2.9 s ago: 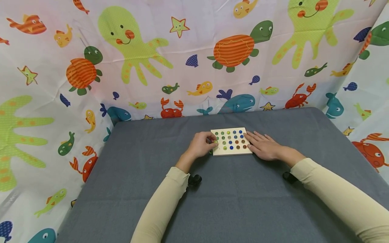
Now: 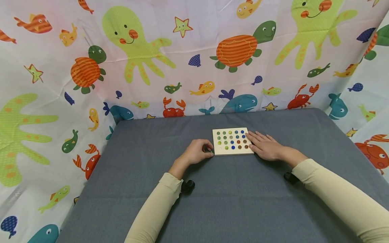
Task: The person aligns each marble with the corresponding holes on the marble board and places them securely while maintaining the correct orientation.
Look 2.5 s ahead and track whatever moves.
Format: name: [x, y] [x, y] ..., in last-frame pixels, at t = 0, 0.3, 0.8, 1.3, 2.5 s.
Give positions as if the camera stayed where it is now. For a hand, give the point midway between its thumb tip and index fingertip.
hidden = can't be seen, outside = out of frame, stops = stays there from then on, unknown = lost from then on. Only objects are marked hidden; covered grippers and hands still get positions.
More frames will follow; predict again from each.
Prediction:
green glass marble: [212, 153] [212, 152] [210, 149] [213, 146] [220, 148]
left hand: [215, 152] [215, 152] [212, 149] [216, 146] [222, 148]

